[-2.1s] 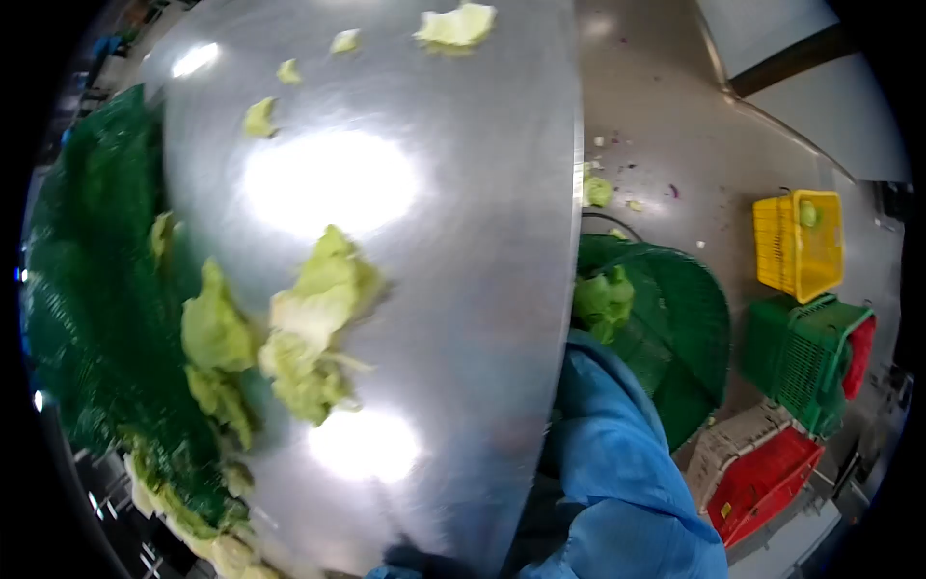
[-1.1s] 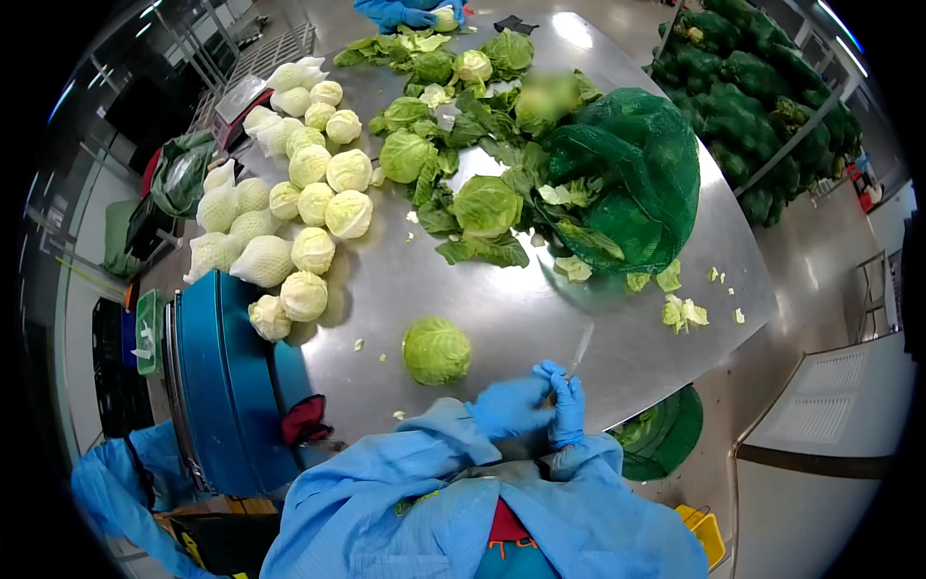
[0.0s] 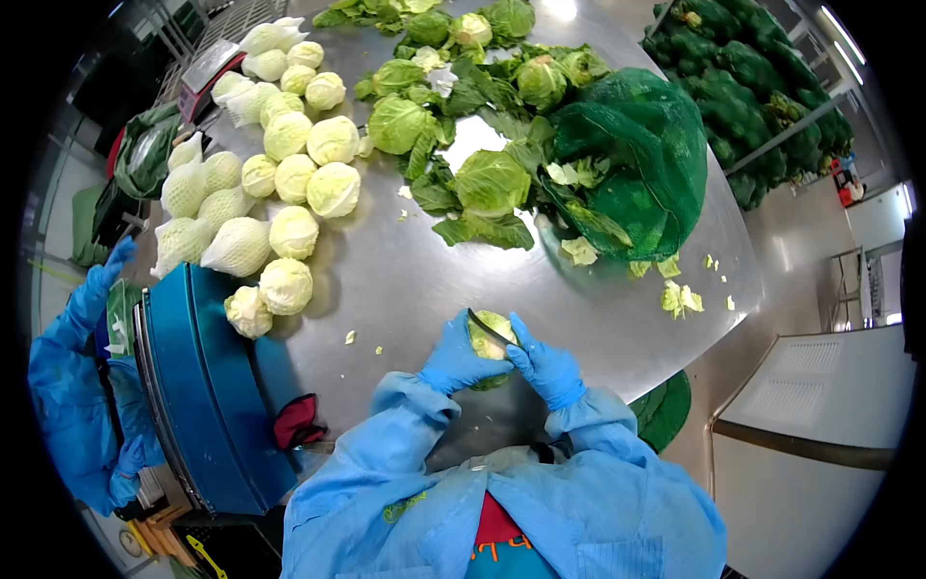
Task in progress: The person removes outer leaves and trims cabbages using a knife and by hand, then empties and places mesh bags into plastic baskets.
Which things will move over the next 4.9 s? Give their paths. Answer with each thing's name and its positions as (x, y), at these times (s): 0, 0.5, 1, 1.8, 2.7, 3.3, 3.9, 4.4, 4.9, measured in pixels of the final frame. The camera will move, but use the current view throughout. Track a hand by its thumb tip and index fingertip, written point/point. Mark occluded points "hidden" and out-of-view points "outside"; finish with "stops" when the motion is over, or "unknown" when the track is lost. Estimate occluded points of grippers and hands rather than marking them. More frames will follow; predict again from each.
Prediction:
cabbage head: (489, 345) (501, 343) (467, 356) (497, 361) stops
knife with wooden handle: (499, 336) hidden hidden (525, 360) (516, 354) (509, 350) (515, 348) hidden hidden
round green cabbage leaf: hidden hidden (575, 343) (667, 363) stops
left hand: (511, 365)/(487, 323) (517, 363)/(485, 320) (480, 377)/(444, 328) (518, 390)/(491, 326) (525, 393)/(492, 331) (523, 383)/(486, 328) (518, 386)/(482, 329) (524, 381)/(488, 328) (517, 402)/(490, 337)
right hand: (507, 353)/(515, 317) (519, 327)/(524, 306) (604, 344)/(611, 337) (525, 380)/(537, 351) (555, 323)/(550, 317) (518, 362)/(518, 328) (525, 361)/(526, 330) (517, 351)/(516, 328) (528, 340)/(526, 336)

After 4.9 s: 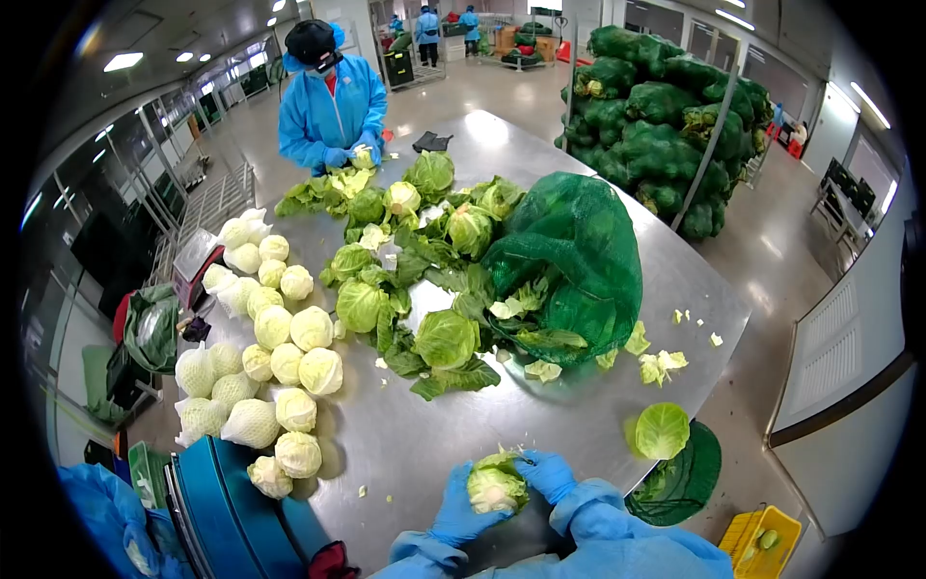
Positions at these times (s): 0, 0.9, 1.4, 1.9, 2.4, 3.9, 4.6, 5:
knife with wooden handle: hidden hidden (503, 482) (498, 470) (516, 456) (530, 480) (518, 490) (510, 489)
left hand: (509, 513)/(473, 466) (498, 500)/(459, 459) (516, 495)/(478, 463) (521, 486)/(481, 458) (522, 494)/(473, 462) (507, 506)/(467, 472) (515, 514)/(477, 471) (520, 503)/(472, 465)
right hand: (513, 460)/(514, 456) (519, 485)/(518, 469) (513, 493)/(521, 502) (509, 480)/(516, 488) (519, 469)/(532, 476) (513, 483)/(523, 481) (529, 500)/(539, 508) (520, 497)/(530, 503)

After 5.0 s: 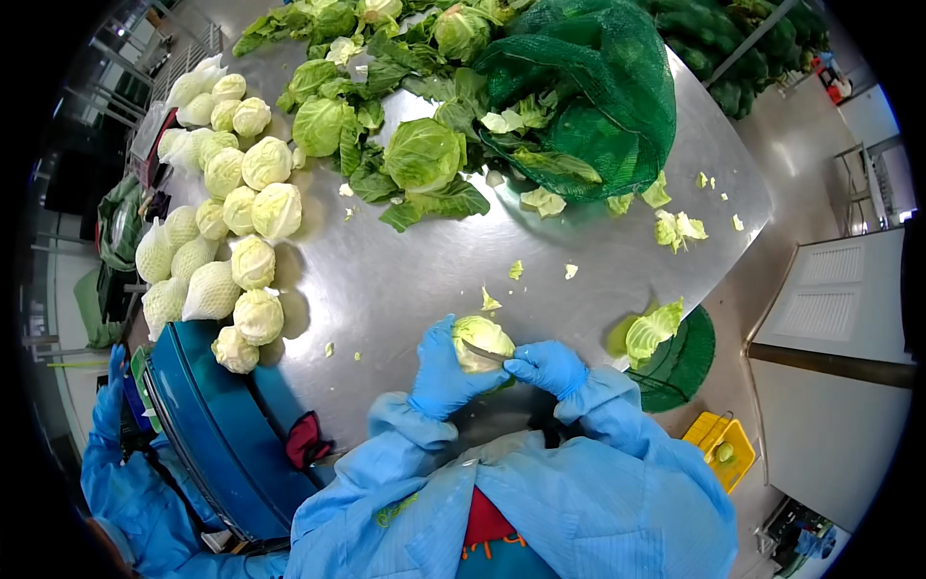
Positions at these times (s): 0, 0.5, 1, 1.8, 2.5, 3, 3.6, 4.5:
cabbage head: (480, 346) (483, 342) (488, 341) (453, 354) (439, 360) (425, 370) (426, 361) (464, 345)
knife with wooden handle: (493, 355) (497, 329) (488, 296) hidden hidden (470, 300) (509, 315) (486, 343)
broad green cabbage leaf: hidden hidden hidden hidden hidden (462, 346) (522, 268) (662, 314)
left hand: (505, 377)/(449, 320) (512, 372)/(449, 317) (513, 370)/(463, 314) (465, 385)/(409, 337) (454, 387)/(399, 337) (413, 374)/(416, 356) (420, 367)/(413, 342) (475, 381)/(448, 315)
right hand: (505, 367)/(515, 373) (500, 346)/(514, 349) (504, 324)/(508, 305) (497, 364)/(509, 321) (459, 354)/(457, 326) (483, 327)/(481, 304) (506, 276)/(511, 257) (498, 355)/(516, 359)

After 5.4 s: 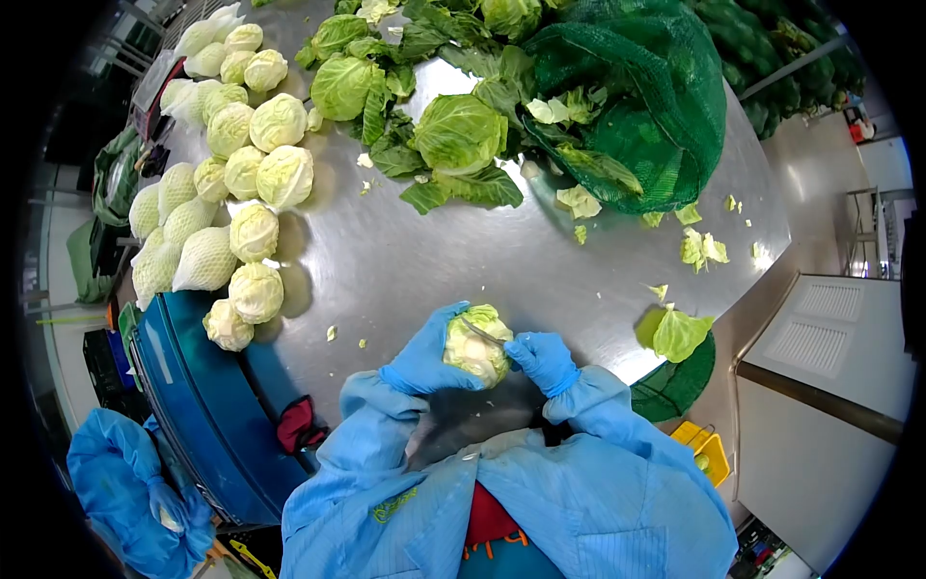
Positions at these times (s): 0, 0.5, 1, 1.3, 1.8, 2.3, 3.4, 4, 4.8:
cabbage head: (476, 346) (480, 346) (467, 370) (473, 362) (487, 348) (501, 344) (469, 343) (499, 335) (488, 323)
knife with wooden handle: (493, 337) hidden hidden hidden (548, 324) hidden (557, 355) (562, 330) hidden
long pale cabbage leaf: hidden hidden (503, 312) (558, 315) (575, 307) (697, 274) stops
left hand: (479, 386)/(471, 305) (482, 390)/(469, 312) (462, 413)/(449, 334) (462, 407)/(442, 336) (497, 384)/(467, 319) (510, 371)/(481, 313) (480, 353)/(455, 303) (519, 367)/(469, 302) (502, 359)/(470, 291)
right hand: (501, 346)/(513, 359) (509, 335)/(510, 352) (539, 309)/(542, 300) (599, 295)/(615, 271) (542, 365)/(541, 355) (697, 293)/(709, 276) (555, 325)/(556, 306) (552, 354)/(564, 350) (555, 314)/(559, 327)

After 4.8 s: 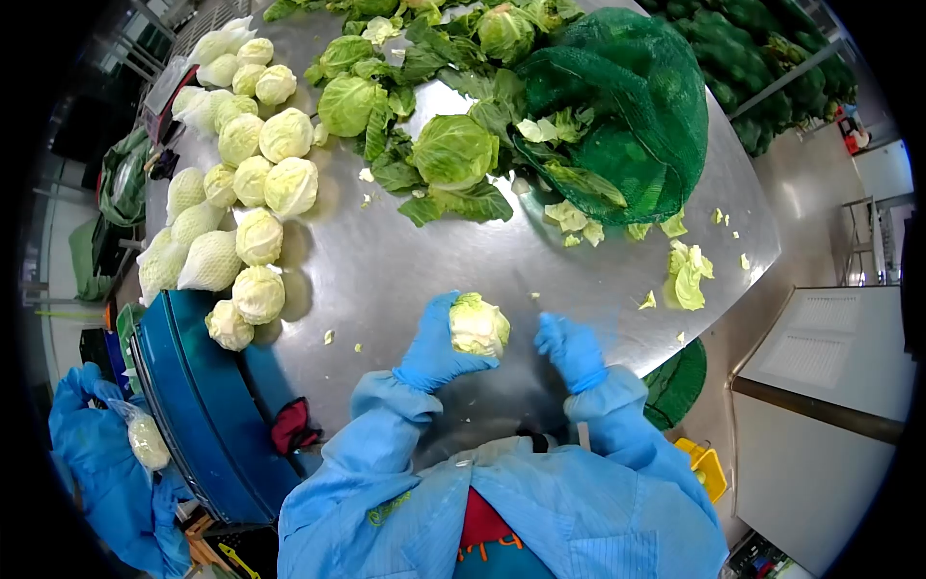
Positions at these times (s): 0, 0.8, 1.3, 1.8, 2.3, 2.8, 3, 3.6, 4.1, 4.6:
cabbage head: (477, 327) (484, 324) (486, 323) (485, 332) (457, 352) (455, 365) (448, 365) (448, 348) stops
knife with wooden handle: hidden (498, 315) (495, 298) (491, 295) (487, 307) (483, 319) (482, 322) (479, 331) (474, 323) (469, 315)
torn pale cabbage leaf: hidden hidden hidden hidden (575, 306) (640, 270) stops
narrow cabbage leaf piece: hidden hidden hidden hidden hidden hidden (483, 354) (550, 287) stops
left hand: (490, 361)/(461, 297) (498, 351)/(466, 292) (501, 352)/(464, 294) (505, 355)/(477, 305) (473, 368)/(446, 320) (471, 392)/(425, 332) (463, 392)/(420, 331) (463, 385)/(415, 313) (468, 368)/(435, 310) (452, 351)/(445, 316)
right hand: (541, 319)/(545, 333) (500, 320)/(514, 346) (500, 321)/(517, 332) (492, 331)/(499, 312) (583, 308)/(592, 294) (468, 345)/(463, 335) (481, 336)/(484, 327) (471, 367)/(472, 335) (527, 324)/(541, 286) (467, 342)/(465, 312)

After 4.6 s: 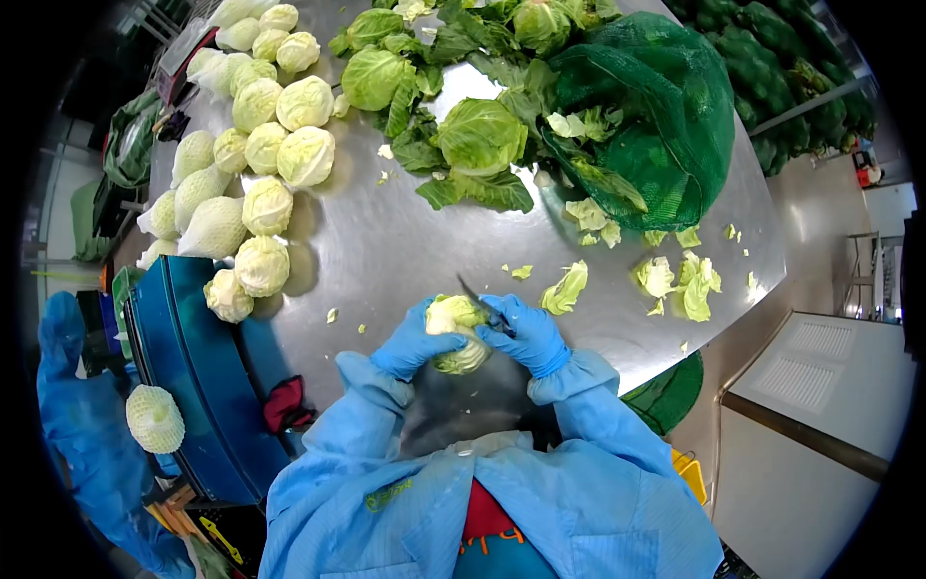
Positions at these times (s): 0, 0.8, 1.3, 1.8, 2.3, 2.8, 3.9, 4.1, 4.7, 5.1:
cabbage head: (457, 333) (463, 329) (462, 327) (463, 333) (463, 332) (464, 334) (458, 335) (459, 337) (447, 359) (419, 355)
knife with wooden handle: (483, 305) (498, 310) (514, 301) (503, 303) (477, 284) (477, 293) (506, 332) (509, 335) (487, 319) hidden
left hand: (463, 342)/(456, 304) (474, 333)/(470, 306) (474, 336)/(467, 304) (472, 341)/(473, 307) (472, 341)/(474, 306) (476, 347)/(481, 307) (460, 354)/(458, 301) (462, 356)/(465, 306) (440, 398)/(431, 355) (373, 358)/(420, 335)
right hand: (479, 333)/(480, 302) (487, 319)/(479, 296) (493, 302)/(490, 295) (480, 315)/(471, 290) (471, 314)/(468, 298) (483, 338)/(466, 301) (474, 341)/(486, 304) (490, 342)/(496, 315) (469, 352)/(467, 321) (535, 297)/(535, 291)

